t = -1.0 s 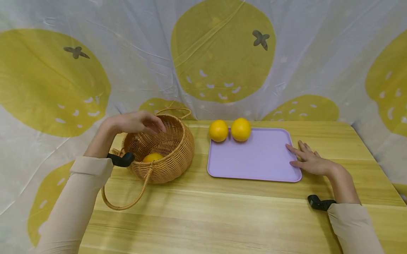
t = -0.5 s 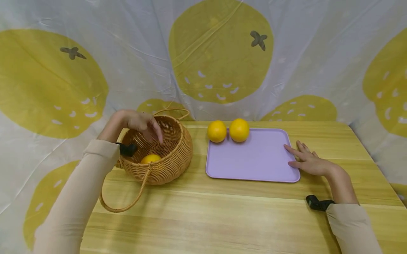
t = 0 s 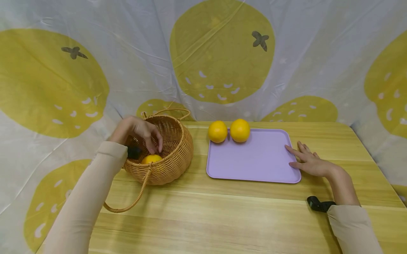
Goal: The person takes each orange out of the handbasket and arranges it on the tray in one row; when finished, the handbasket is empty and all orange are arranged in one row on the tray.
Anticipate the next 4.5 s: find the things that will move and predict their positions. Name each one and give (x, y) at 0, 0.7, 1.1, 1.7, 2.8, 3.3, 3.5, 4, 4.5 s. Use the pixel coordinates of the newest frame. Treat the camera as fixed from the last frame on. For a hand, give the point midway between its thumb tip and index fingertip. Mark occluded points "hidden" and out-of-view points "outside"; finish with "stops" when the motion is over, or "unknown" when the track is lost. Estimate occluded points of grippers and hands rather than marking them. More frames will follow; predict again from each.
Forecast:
orange: (152, 162) (152, 161) (163, 149) (162, 147) (158, 144) (159, 144) (159, 144) (161, 142) (157, 134)
left hand: (152, 153) (152, 153) (161, 143) (160, 142) (159, 142) (161, 142) (161, 142) (162, 141) (159, 132)

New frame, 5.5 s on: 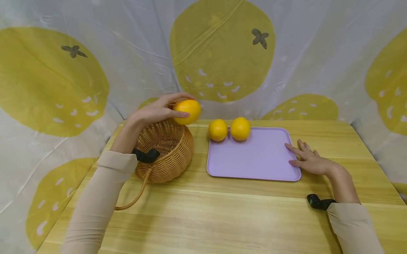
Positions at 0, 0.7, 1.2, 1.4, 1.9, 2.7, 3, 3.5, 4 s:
orange: hidden (237, 118) (268, 127) (270, 130) stops

